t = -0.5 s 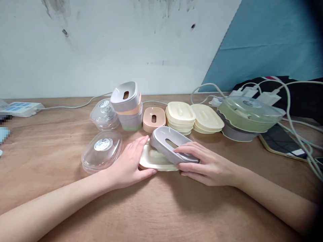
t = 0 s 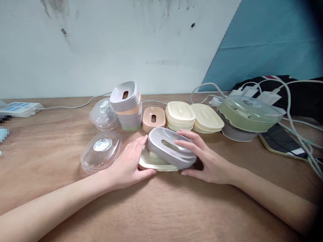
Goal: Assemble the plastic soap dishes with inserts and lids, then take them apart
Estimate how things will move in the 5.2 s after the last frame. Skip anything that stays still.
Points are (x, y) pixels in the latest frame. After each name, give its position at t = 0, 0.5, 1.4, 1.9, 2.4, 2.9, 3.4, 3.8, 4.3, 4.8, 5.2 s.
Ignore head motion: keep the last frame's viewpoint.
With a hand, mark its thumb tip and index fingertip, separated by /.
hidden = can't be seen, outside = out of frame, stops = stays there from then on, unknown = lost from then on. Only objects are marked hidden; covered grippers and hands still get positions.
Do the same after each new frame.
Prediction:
gray slotted soap dish insert: (172, 147) (175, 145) (166, 153) (165, 153) (165, 151) (164, 151) (164, 151) (164, 152) (164, 156) stops
clear lid with round sticker: (101, 150) (101, 150) (101, 150) (101, 150) (101, 150) (104, 149) (127, 137) (138, 135) (160, 148) (162, 150) (163, 150)
left hand: (155, 170)/(151, 136) (153, 170)/(150, 133) (157, 175)/(150, 131) (156, 170)/(151, 137) (149, 156)/(152, 136) (119, 150)/(107, 134) (133, 150)/(125, 126) (146, 150)/(135, 127) (153, 161)/(154, 144) (158, 168)/(154, 138) (157, 171)/(156, 145)
right hand: (182, 170)/(174, 144) (187, 164)/(179, 133) (183, 173)/(173, 136) (180, 172)/(169, 142) (179, 168)/(173, 136) (180, 169)/(171, 136) (180, 169)/(172, 136) (180, 168)/(173, 135) (181, 170)/(175, 132) (180, 172)/(174, 134) (180, 172)/(175, 136)

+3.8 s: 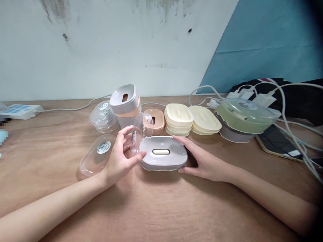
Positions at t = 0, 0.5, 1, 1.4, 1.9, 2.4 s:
clear lid with round sticker: (137, 136) (159, 149) stops
left hand: (145, 151)/(134, 129) (152, 162)/(152, 145) (156, 169)/(153, 140) (156, 172)/(154, 147) (154, 175)/(154, 150) (153, 169)/(154, 145)

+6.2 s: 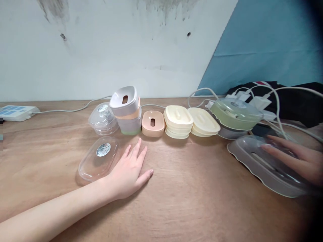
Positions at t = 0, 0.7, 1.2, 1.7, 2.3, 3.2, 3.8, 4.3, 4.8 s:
cream soap dish base: (204, 120) (204, 120) (204, 120) (204, 120) (204, 120) (204, 120) (203, 118) (200, 106) (160, 159)
right hand: (256, 145)/(263, 138) (187, 175)/(176, 149) (172, 172)/(160, 153) (171, 172)/(161, 153) (172, 172)/(161, 153) (206, 134)/(207, 116) (208, 133)/(204, 128) (208, 135)/(207, 123) (185, 163)/(168, 159)

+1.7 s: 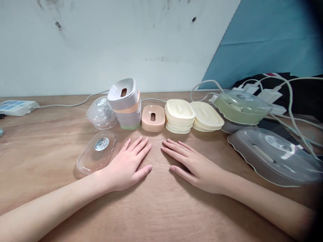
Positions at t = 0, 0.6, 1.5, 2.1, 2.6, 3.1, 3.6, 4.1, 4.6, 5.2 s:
cream soap dish base: (207, 114) (207, 114) (207, 114) (206, 112) (202, 98) (158, 154) stops
right hand: (171, 167)/(160, 148) (171, 167)/(160, 148) (208, 128)/(210, 109) (211, 128)/(207, 122) (210, 129)/(209, 117) (185, 158)/(167, 154) (182, 160)/(168, 140) (181, 160)/(167, 141) (178, 150)/(168, 131) (146, 130)/(144, 122)

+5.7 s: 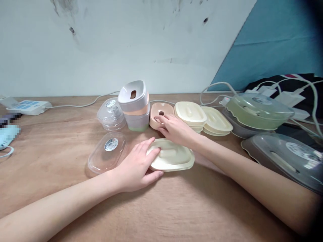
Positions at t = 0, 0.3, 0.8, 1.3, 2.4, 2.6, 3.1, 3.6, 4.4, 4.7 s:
peach slotted soap dish insert: (161, 116) (167, 102) (198, 131) (186, 142) (172, 152) stops
left hand: (161, 173)/(160, 152) (161, 172)/(161, 152) (159, 172)/(161, 147) (158, 170)/(160, 140) (160, 173)/(156, 135) (161, 172)/(160, 139) (161, 174)/(159, 149) (160, 173)/(156, 151) (160, 174)/(165, 148) (159, 171)/(161, 145)
right hand: (159, 127)/(155, 120) (166, 121)/(158, 108) (196, 151)/(199, 130) (195, 168)/(190, 149) (190, 171)/(176, 152) (189, 170)/(177, 143) (190, 171)/(177, 144) (190, 170)/(177, 145) (186, 174)/(174, 142) (186, 173)/(174, 143)

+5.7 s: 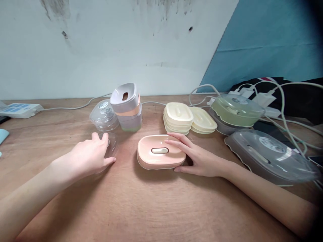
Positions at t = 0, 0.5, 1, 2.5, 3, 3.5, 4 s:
clear lid with round sticker: (103, 148) (126, 143) (159, 151) stops
left hand: (113, 155)/(104, 148) (132, 158)/(126, 137) (152, 171)/(155, 144) (154, 169)/(154, 142) (155, 169)/(155, 140) (150, 173)/(157, 141) (148, 174)/(155, 142)
right hand: (176, 168)/(164, 142) (175, 169)/(165, 138) (174, 170)/(171, 130) (176, 169)/(170, 138) (179, 172)/(170, 139) (177, 172)/(171, 142) (177, 169)/(172, 141)

